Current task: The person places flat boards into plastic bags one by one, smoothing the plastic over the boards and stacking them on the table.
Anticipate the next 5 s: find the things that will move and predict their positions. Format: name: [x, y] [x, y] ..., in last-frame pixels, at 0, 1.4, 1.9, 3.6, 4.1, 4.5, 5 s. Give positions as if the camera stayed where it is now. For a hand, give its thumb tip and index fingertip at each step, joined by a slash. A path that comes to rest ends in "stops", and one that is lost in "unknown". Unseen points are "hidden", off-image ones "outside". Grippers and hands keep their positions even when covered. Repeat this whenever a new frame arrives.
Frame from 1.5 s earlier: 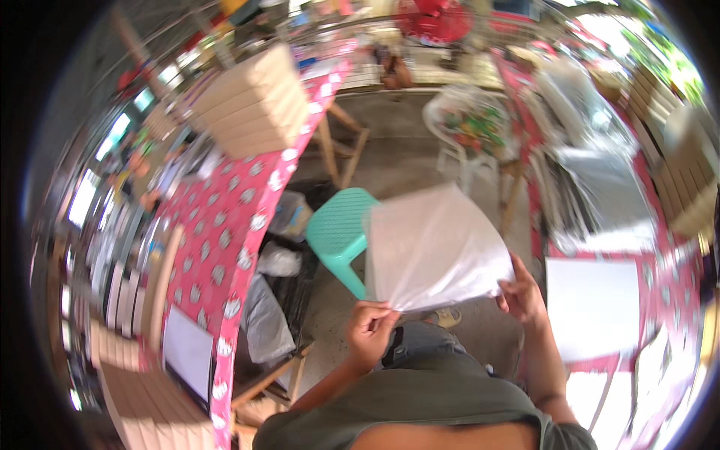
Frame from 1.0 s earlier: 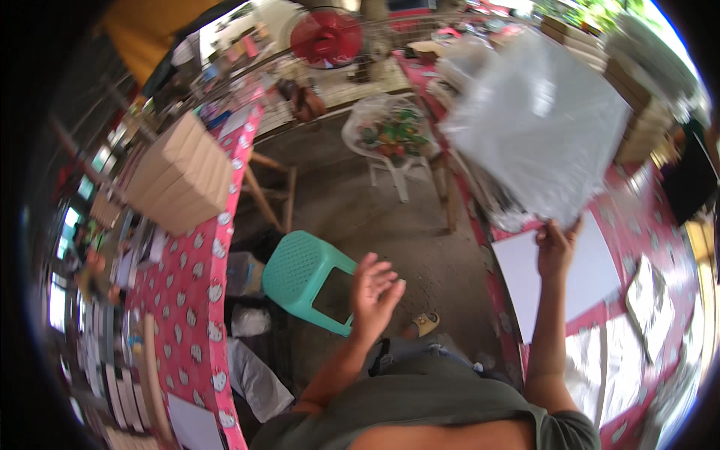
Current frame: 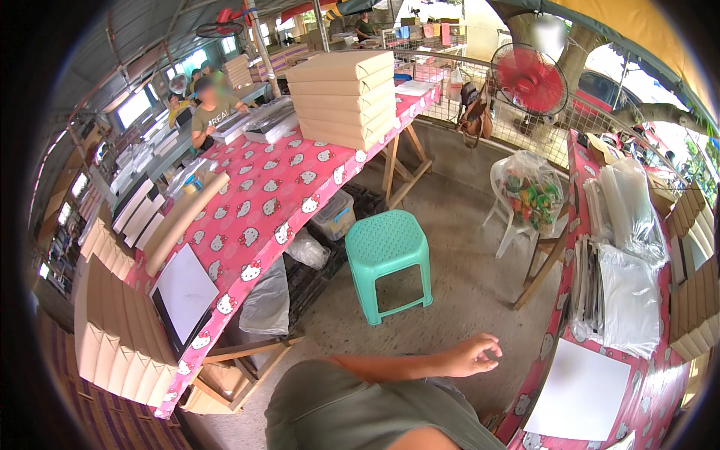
clear plastic bag: hidden outside outside [499, 420] [483, 423] [492, 422] [485, 411]
left hand: [493, 364]/[498, 354] outside outside [501, 369]/[523, 365] [480, 408]/[511, 406] [511, 387]/[519, 384] [499, 405]/[512, 392]

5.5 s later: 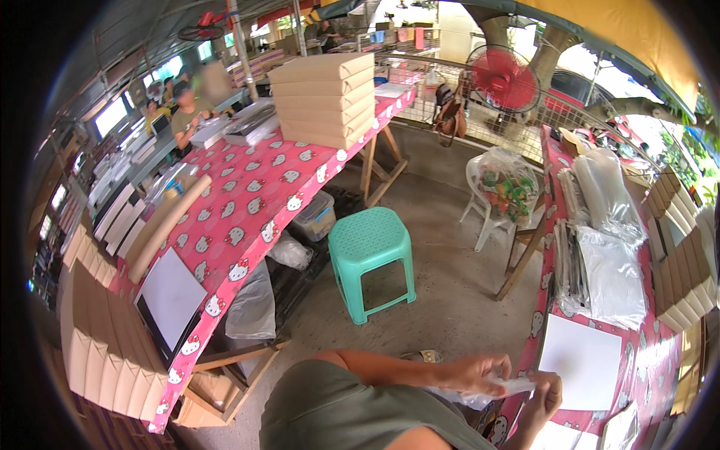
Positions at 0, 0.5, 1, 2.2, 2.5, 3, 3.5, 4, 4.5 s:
white and black flat board: [581, 361] [581, 361] [581, 361] [581, 361] [581, 361] [581, 361] [567, 369] stops
clear plastic bag: [489, 391] [483, 383] [526, 416] [564, 352] [551, 390] [541, 368] [517, 366] [515, 367] [511, 377]
left hand: [501, 386]/[490, 388] [469, 342]/[478, 347] [523, 354]/[528, 371] [583, 276]/[588, 298] [555, 318]/[548, 328] [555, 330]/[553, 326] [530, 320]/[533, 318] [524, 326]/[524, 326] [527, 330]/[529, 329]
right hand: [534, 381]/[528, 383] [484, 446]/[486, 434] outside [529, 408]/[530, 402] [563, 436]/[563, 426] [534, 414]/[540, 415] [508, 416]/[513, 415] [508, 420]/[516, 421] [489, 425]/[499, 429]

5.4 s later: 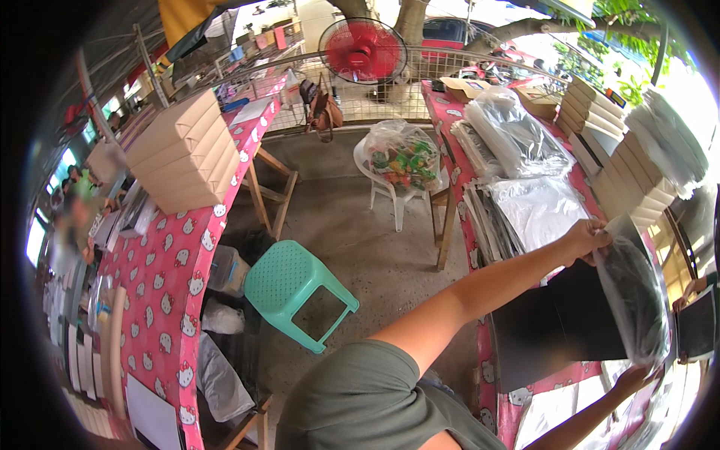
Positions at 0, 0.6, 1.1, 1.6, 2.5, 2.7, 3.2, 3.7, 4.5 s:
white and black flat board: [602, 309] [606, 316] [600, 305] [589, 310] [484, 353] [503, 342] [504, 377] [522, 383] [518, 384]
clear plastic bag: [632, 295] [632, 302] [624, 280] [621, 282] [505, 313] [521, 320] [510, 369] [518, 378] [513, 381]
left hand: [608, 239]/[612, 234] [623, 243]/[626, 233] [611, 223]/[615, 206] [599, 229]/[592, 227] [454, 337]/[457, 303] [450, 349]/[456, 311] [448, 369]/[460, 355] [425, 373]/[431, 358] [402, 376]/[401, 375]
right hand: [647, 366]/[658, 358] [677, 363]/[688, 340] [673, 340]/[678, 336] unknown

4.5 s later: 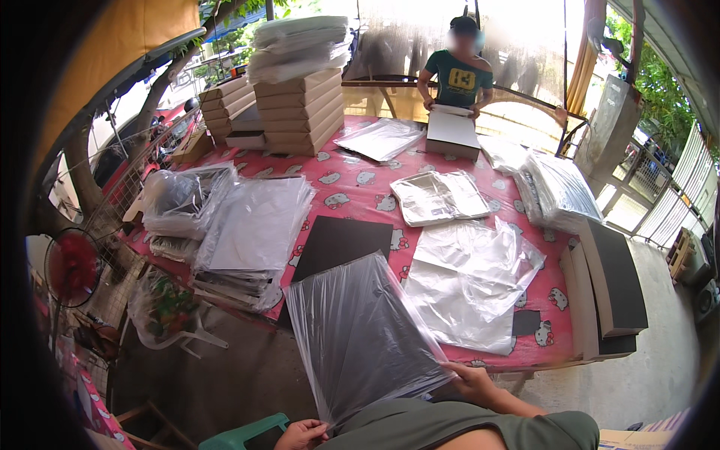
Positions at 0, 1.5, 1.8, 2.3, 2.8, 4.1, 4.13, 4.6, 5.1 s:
white and black flat board: [362, 337] [257, 222] [258, 226] stops
clear plastic bag: [362, 337] [257, 222] [258, 226] stops
clear plastic bag: [475, 279] [475, 279] [475, 279] [475, 279] [478, 280] [378, 362] [375, 363] [387, 381] [314, 422]
left hand: [323, 426]/[325, 425] [254, 350]/[252, 342] [261, 352]/[261, 347] [300, 347]/[303, 342] [360, 353]/[361, 345] [348, 389]/[347, 390] [341, 389]/[341, 389] [343, 409]/[345, 402] outside
right hand: [453, 379]/[445, 363] [278, 257]/[284, 257] [271, 265]/[285, 268] [449, 312]/[468, 297] [501, 315]/[507, 312] [393, 371]/[384, 341] [390, 375]/[378, 350] [387, 360]/[384, 360] [366, 387]/[360, 378]

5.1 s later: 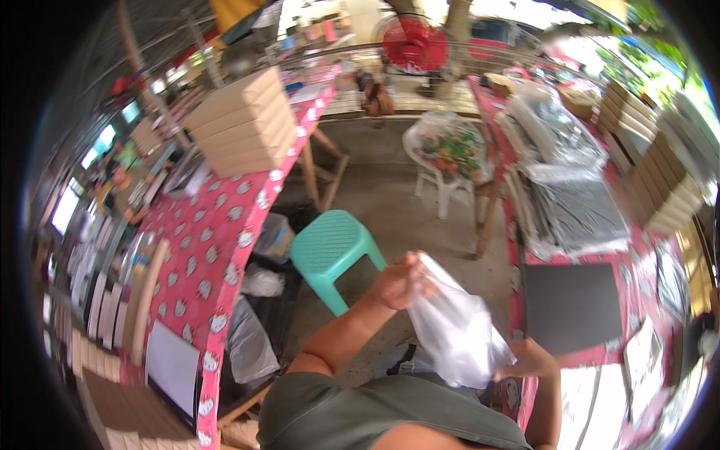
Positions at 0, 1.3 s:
clear plastic bag: [456, 326] [403, 269]
left hand: [413, 260]/[426, 277] [372, 233]/[403, 214]
right hand: [512, 368]/[516, 359] [477, 311]/[469, 301]

